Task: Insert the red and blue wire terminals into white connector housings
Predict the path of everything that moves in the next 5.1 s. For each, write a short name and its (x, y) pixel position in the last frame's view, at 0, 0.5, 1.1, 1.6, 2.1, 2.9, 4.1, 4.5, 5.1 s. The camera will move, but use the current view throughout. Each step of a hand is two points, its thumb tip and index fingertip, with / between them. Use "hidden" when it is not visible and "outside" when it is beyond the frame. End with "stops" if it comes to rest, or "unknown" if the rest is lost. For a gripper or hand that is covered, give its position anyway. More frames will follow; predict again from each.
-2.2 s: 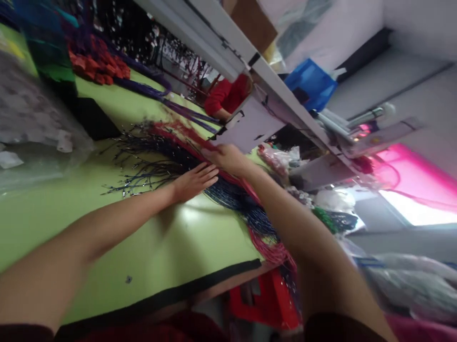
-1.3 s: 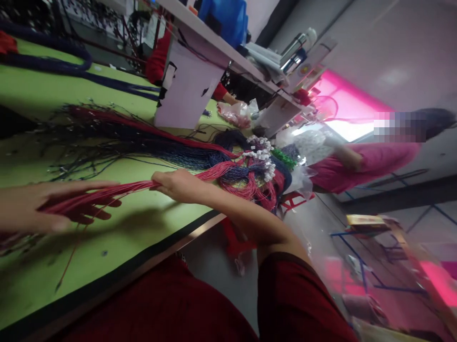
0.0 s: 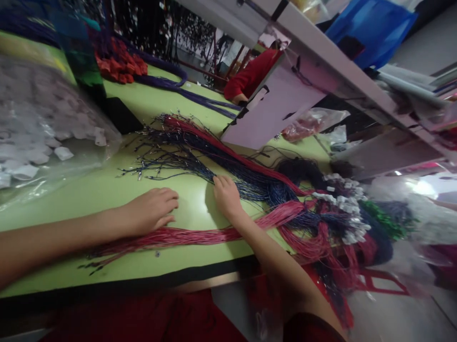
blue wire bundle: (225, 183) (223, 185) (225, 186) (221, 185) (219, 189) (216, 189) (222, 188) (228, 190) (226, 189)
dark navy wire bundle: (218, 159) (218, 159) (218, 159) (224, 157) (224, 158) (224, 159) hidden (218, 143) (213, 143)
left hand: (172, 216)/(173, 211) (207, 176)/(208, 176) (210, 173)/(207, 177) (206, 178)/(202, 180) (203, 184)/(202, 185) (203, 183)/(204, 178) (222, 166)/(220, 155) (218, 170)/(220, 160) (214, 170)/(213, 168)
right hand: (215, 185)/(210, 179) (215, 196)/(207, 189) (220, 192)/(215, 187) (229, 160)/(227, 154) unknown

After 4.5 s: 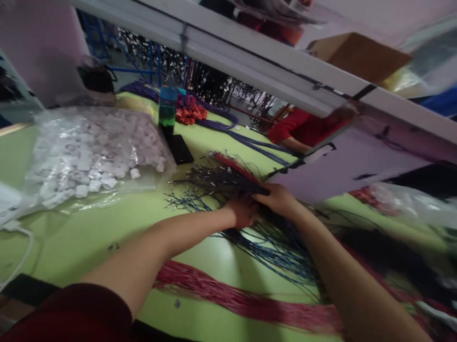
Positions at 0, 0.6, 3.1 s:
dark navy wire bundle: (264, 195) (258, 193) (272, 213)
left hand: (256, 221)/(260, 209) (252, 220)/(251, 216) (253, 256)/(246, 235)
right hand: (252, 195)/(253, 196) (237, 197)/(241, 194) (272, 197)/(275, 189)

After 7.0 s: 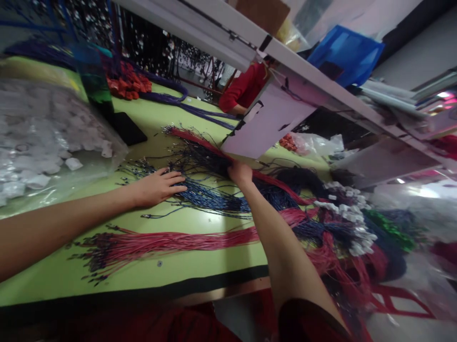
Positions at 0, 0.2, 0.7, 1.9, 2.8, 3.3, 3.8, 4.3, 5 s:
red wire bundle: (200, 241) (200, 241) (200, 241) (201, 219) stops
handful of white connector housings: hidden hidden hidden hidden (140, 223) (140, 214) (136, 220) (129, 220) (127, 223)
single red wire: hidden hidden hidden hidden hidden hidden (213, 238) (212, 235) (202, 245)
left hand: (174, 190)/(186, 189) (172, 186)/(184, 183) (66, 162)/(70, 156) (73, 167)/(70, 165) (153, 224)/(154, 223) (148, 213)/(158, 206) (144, 220)/(146, 210) (144, 212)/(143, 210) (144, 212)/(144, 210)
right hand: (232, 169)/(233, 170) (227, 166)/(228, 165) (194, 241)/(184, 229) (191, 214)/(188, 215) (112, 251)/(98, 259) (166, 208)/(162, 210) (162, 215)/(159, 222) (156, 216)/(154, 221) (157, 216)/(153, 223)

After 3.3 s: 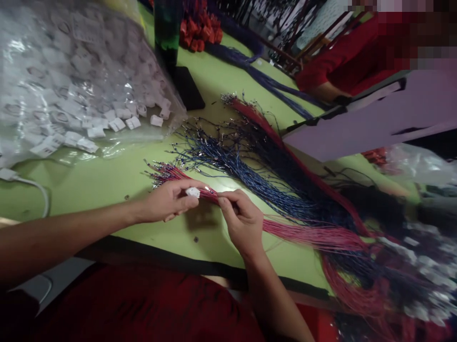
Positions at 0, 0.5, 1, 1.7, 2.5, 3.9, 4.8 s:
handful of white connector housings: (190, 194) (188, 200) (182, 198) (178, 200) (227, 179) (177, 204) (184, 194)
single red wire: hidden (275, 256) (271, 250) (257, 256) (237, 253) (265, 257) (234, 247)
left hand: (200, 197)/(207, 190) (197, 205)/(197, 192) (198, 196)/(194, 191) (196, 194)/(194, 191) (237, 174)/(236, 172) (193, 200)/(189, 196) (191, 197)/(190, 193)
right hand: (219, 197)/(213, 197) (215, 205)/(211, 211) (207, 202)/(203, 206) (208, 203)/(202, 208) (240, 189)/(236, 191) (203, 207)/(196, 211) (233, 169)/(238, 167)

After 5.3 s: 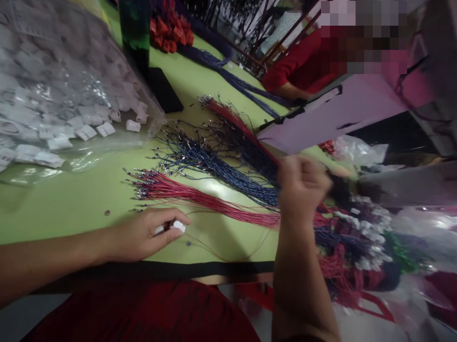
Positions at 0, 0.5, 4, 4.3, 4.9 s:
handful of white connector housings: (174, 226) (167, 232) (162, 216) (174, 215) (176, 215)
single red wire: (232, 261) (225, 263) (228, 247) (230, 255) (225, 261)
left hand: (183, 230)/(187, 228) (188, 222)/(193, 216) (185, 205)/(191, 206) (187, 213)/(190, 213) (185, 218)/(185, 216)
right hand: (276, 161)/(272, 169) (192, 211)/(190, 215) (242, 96)/(239, 96) (216, 156)/(223, 168) (213, 178)/(211, 184)

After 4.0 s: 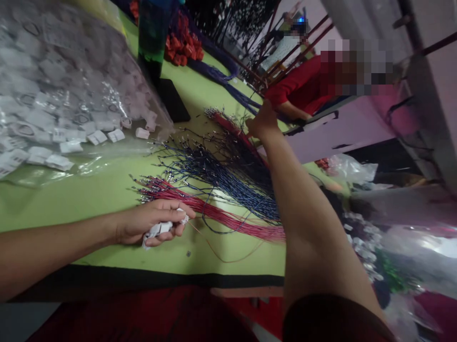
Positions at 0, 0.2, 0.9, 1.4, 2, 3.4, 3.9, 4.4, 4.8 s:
handful of white connector housings: (166, 226) (177, 225) (179, 225) (171, 225) (166, 220) stops
single red wire: (230, 261) (232, 269) (226, 275) (226, 274) (209, 247) (246, 255) (246, 255) (243, 255) (242, 254)
single blue wire: (216, 231) (216, 231) (225, 232) (232, 246) (233, 225) (238, 237) (242, 241) (236, 237) (235, 238)
left hand: (190, 217)/(194, 217) (191, 224)/(193, 223) (188, 229)/(187, 226) (187, 222)/(185, 227) (184, 213)/(186, 213) (184, 211)/(181, 209) (185, 213)/(181, 212) (185, 212)/(179, 217) (185, 213)/(177, 216)
right hand: (248, 113)/(244, 112) (220, 168)/(226, 180) (216, 190)/(213, 194) (216, 211)/(206, 208) (194, 211)/(196, 211) (194, 218)/(198, 222) (194, 221)/(196, 226) (191, 220)/(189, 225) (188, 219)/(186, 224)

